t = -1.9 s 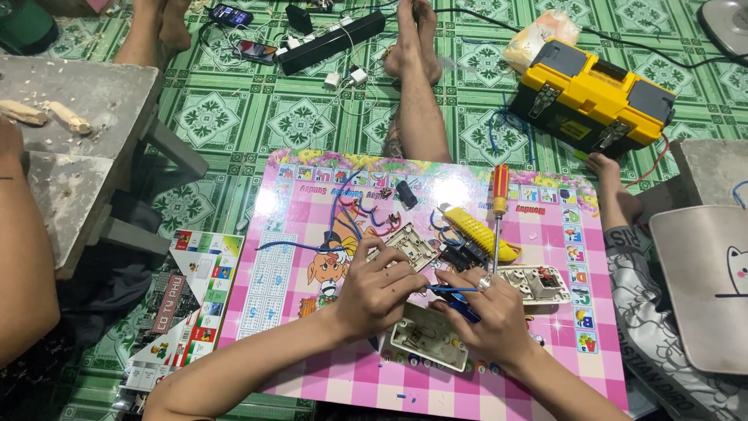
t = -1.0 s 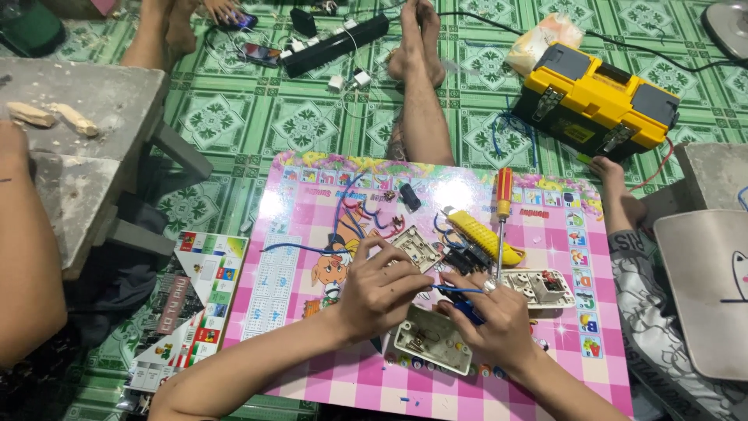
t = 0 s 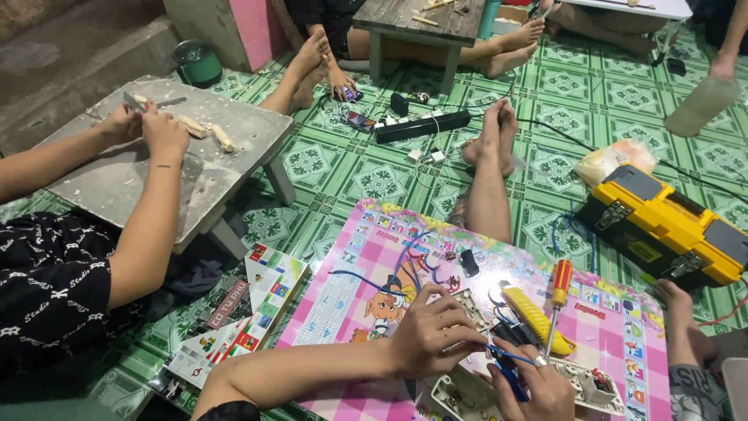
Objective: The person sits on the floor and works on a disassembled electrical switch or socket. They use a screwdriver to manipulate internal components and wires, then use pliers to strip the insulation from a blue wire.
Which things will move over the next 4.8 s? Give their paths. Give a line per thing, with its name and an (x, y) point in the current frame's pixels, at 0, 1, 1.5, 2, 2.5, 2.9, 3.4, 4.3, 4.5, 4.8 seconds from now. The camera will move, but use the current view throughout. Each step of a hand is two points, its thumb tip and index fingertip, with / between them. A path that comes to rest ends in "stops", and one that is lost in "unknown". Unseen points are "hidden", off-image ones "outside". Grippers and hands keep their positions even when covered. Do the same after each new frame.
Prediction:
left hand: (488, 349)/(485, 340) (485, 350)/(485, 340) (479, 345)/(484, 343) (476, 345)/(482, 343) (473, 343)/(484, 344) (473, 343)/(483, 342) (473, 335)/(482, 339) (469, 342)/(483, 342) stops

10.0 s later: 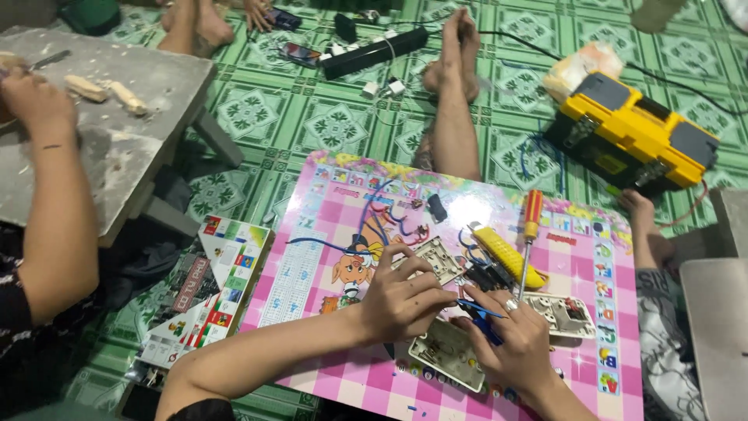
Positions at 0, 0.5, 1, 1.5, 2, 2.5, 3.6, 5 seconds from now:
short blue wire: (482, 309) (481, 308) (480, 308) (479, 310) (480, 309) (480, 310) (475, 305) (413, 216)
left hand: (448, 296)/(454, 295) (452, 296)/(455, 292) (445, 296)/(454, 294) (439, 294)/(451, 296) (446, 298)/(448, 301) (450, 299)/(450, 299) (442, 297)/(459, 298) (412, 225)/(413, 229)
right hand: (459, 320)/(467, 287) (457, 321)/(469, 290) (458, 323)/(469, 292) (460, 324)/(469, 294) (461, 322)/(468, 295) (464, 319)/(472, 288) (466, 317)/(475, 305) (585, 266)/(580, 257)

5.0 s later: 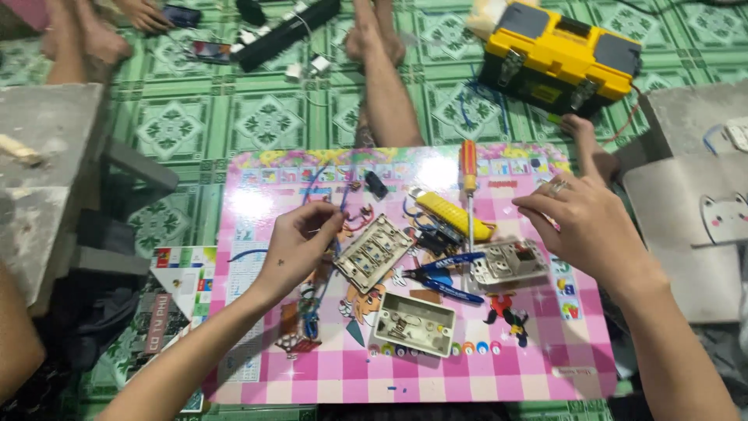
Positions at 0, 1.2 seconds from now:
short blue wire: (342, 205) (350, 173)
yellow utility knife: (451, 214) (443, 193)
left hand: (344, 214)/(347, 217) (364, 206)/(359, 186)
right hand: (521, 212)/(515, 204) (449, 211)/(437, 187)

